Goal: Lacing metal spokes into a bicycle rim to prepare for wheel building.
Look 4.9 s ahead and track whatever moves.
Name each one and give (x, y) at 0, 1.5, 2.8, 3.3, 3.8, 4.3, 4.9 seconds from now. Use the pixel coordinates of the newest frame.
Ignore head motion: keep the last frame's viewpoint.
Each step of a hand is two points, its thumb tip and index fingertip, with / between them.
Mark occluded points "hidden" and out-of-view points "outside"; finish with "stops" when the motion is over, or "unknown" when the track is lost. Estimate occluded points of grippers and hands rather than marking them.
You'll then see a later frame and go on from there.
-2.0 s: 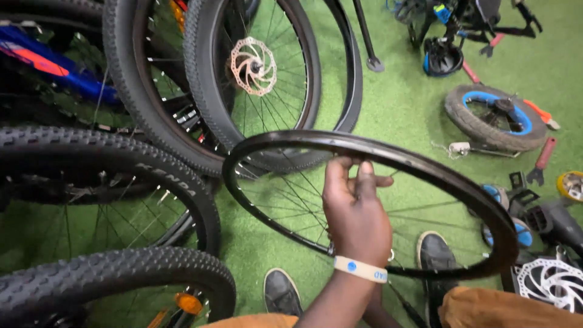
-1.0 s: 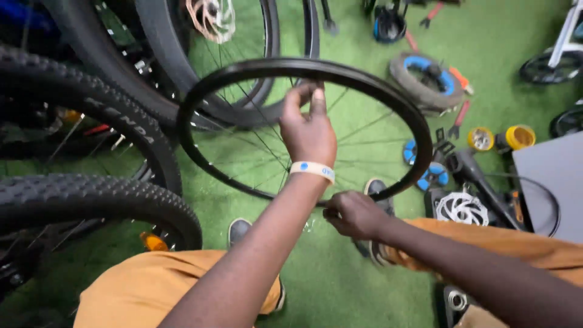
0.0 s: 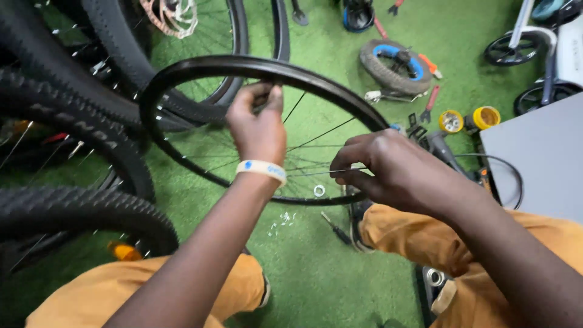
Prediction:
black bicycle rim with spokes and hub: (273, 130) (304, 126) (302, 127) stops
loose black metal spoke: (332, 171) hidden (432, 55) (429, 67) (423, 76) (421, 92) (403, 73)
left hand: (280, 91)/(278, 84) (325, 117)/(326, 107) (319, 105)/(321, 98) (312, 96)/(315, 95) (309, 94)/(311, 92) (312, 102)/(311, 91) (318, 103)/(318, 96)
right hand: (344, 178)/(341, 180) (341, 117)/(337, 98) (388, 55)/(372, 73) (371, 72)/(362, 79) (364, 71)/(357, 93) (368, 78)/(367, 111) (363, 64)/(357, 92)

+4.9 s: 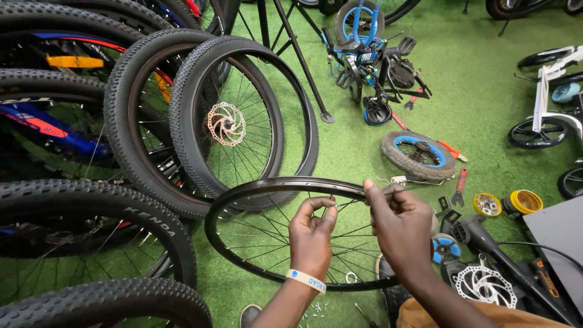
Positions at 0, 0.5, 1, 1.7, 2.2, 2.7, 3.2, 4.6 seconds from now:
black bicycle rim with spokes and hub: (321, 233) (325, 239) (337, 240) (342, 241) (336, 244) stops
loose black metal spoke: (401, 193) (402, 134) (387, 134) (375, 135) (370, 140) (365, 141) (366, 141) (355, 137)
left hand: (336, 211)/(335, 206) (353, 222)/(343, 211) (338, 221)/(337, 233) (338, 212)/(343, 206) (341, 213)/(346, 204) (347, 213)/(351, 205) stops
right hand: (367, 186)/(366, 206) (361, 156)/(347, 172) (351, 156)/(341, 172) (350, 161)/(353, 182) (347, 165)/(344, 186) (348, 165)/(347, 183) (350, 166)/(346, 184) (343, 168)/(348, 183)

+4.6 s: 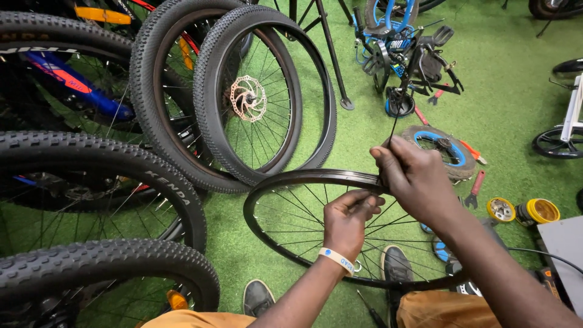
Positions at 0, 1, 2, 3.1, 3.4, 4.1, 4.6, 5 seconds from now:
black bicycle rim with spokes and hub: (359, 230) (357, 230) (376, 239) (353, 206) (352, 205) (356, 207) (355, 205) (355, 201)
loose black metal spoke: (396, 118) (395, 129) (394, 130) (409, 117) (395, 119) (408, 115) (414, 122) (414, 124)
left hand: (375, 198)/(378, 192) (370, 198)/(372, 201) (371, 202)/(374, 194) (373, 182)/(382, 172) (366, 178)/(370, 170) (375, 184)/(372, 176) (372, 191)/(373, 177) (380, 183)/(374, 174)
right hand: (379, 149)/(382, 165) (366, 161)/(376, 168) (372, 167)/(390, 176) (375, 155)/(389, 161) (380, 148)/(381, 150) (384, 150)/(392, 155) (395, 145)/(398, 143) (394, 140)/(402, 146)

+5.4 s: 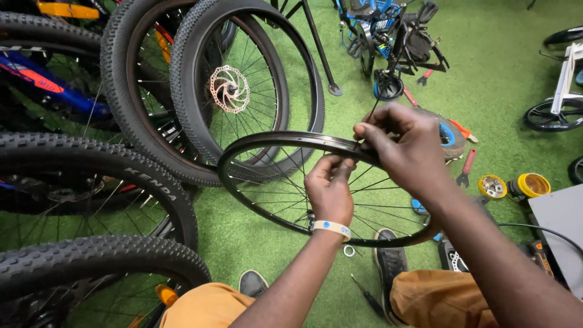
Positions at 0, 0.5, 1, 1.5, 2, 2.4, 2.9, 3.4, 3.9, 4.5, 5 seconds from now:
black bicycle rim with spokes and hub: (330, 189) (332, 190) (333, 190) (332, 191) (332, 190) (332, 191) (333, 191) (322, 181) (317, 170) (321, 170) (309, 177)
loose black metal spoke: (378, 100) (383, 93) (375, 84) (383, 88) (392, 89) (394, 91) (439, 58) hidden hidden hidden hidden
left hand: (352, 162)/(353, 157) (349, 162)/(352, 156) (349, 164)/(352, 158) (349, 164)/(352, 157) (349, 164)/(352, 158) (348, 164)/(351, 157) (349, 166)/(353, 159) (333, 158)/(328, 148) (338, 159)/(319, 150) (340, 157)/(334, 155) (328, 153)/(327, 153)
right hand: (361, 126)/(366, 127) (361, 123)/(359, 112) (365, 120)/(365, 101) (363, 121)/(360, 108) (358, 117)/(363, 109) (374, 113)/(368, 89) (412, 90)/(402, 84) (328, 247)/(345, 269) (324, 273)/(323, 269) (328, 275)/(329, 278) (341, 258)/(331, 257)

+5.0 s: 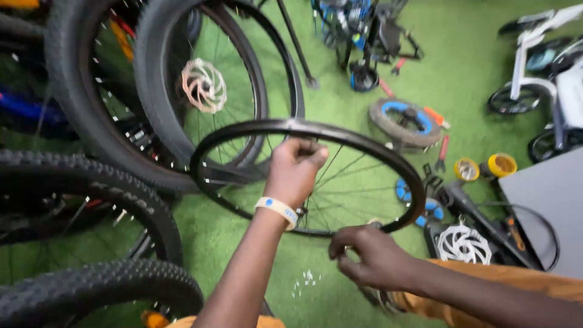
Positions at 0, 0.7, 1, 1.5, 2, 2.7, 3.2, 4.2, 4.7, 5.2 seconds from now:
black bicycle rim with spokes and hub: (308, 178) (316, 180) (321, 177) (321, 177) (320, 177) (318, 177) (318, 176) (290, 163) (275, 168) (268, 171)
loose black metal spoke: hidden (347, 125) (377, 155) (447, 107) (443, 109) (430, 121) (436, 121) hidden hidden (310, 196)
left hand: (327, 151)/(325, 151) (339, 157)/(343, 156) (336, 158)/(341, 158) (333, 157)/(337, 152) (335, 157)/(336, 151) (325, 155)/(329, 151) (324, 143)/(329, 143) (294, 138)/(279, 125) (268, 152)/(261, 147) (277, 215)/(282, 209)
right hand: (346, 259)/(335, 259) (347, 159)/(343, 151) (359, 143)/(348, 150) (409, 114)/(387, 130) (404, 112)/(386, 130) (392, 120)/(379, 131) (406, 117)/(389, 129) (319, 212)/(317, 213) (320, 193)/(312, 195) (288, 203)/(288, 205)

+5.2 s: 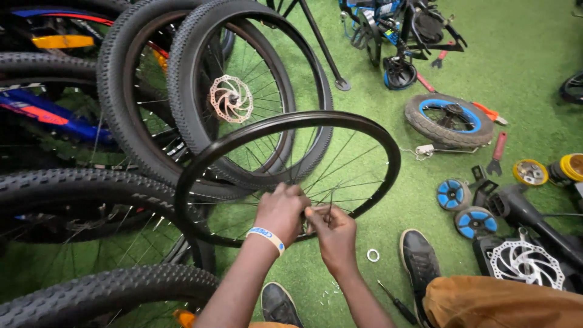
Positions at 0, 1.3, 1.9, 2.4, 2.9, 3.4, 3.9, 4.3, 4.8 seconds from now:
black bicycle rim with spokes and hub: (288, 179) (277, 188) (285, 173) (289, 174) (296, 189) (298, 192) (296, 191) (298, 187) (301, 190)
loose black metal spoke: (331, 205) hidden (347, 194) (404, 208) (386, 198) (364, 187) (355, 184) (358, 190) hidden
left hand: (298, 224)/(303, 217) (290, 216)/(295, 217) (287, 207)/(290, 211) (285, 202)/(289, 208) (295, 212)/(302, 221) (311, 215)/(312, 216) (318, 216)/(315, 219) (324, 207)/(323, 218) (323, 206)/(327, 206)
right hand: (307, 212)/(308, 214) (311, 213)/(314, 211) (326, 208)/(324, 211) (365, 214)/(372, 215) (377, 212)/(382, 212) (338, 205)/(336, 204) (327, 202)/(336, 200) (337, 194)/(339, 197) (428, 59)/(396, 91)

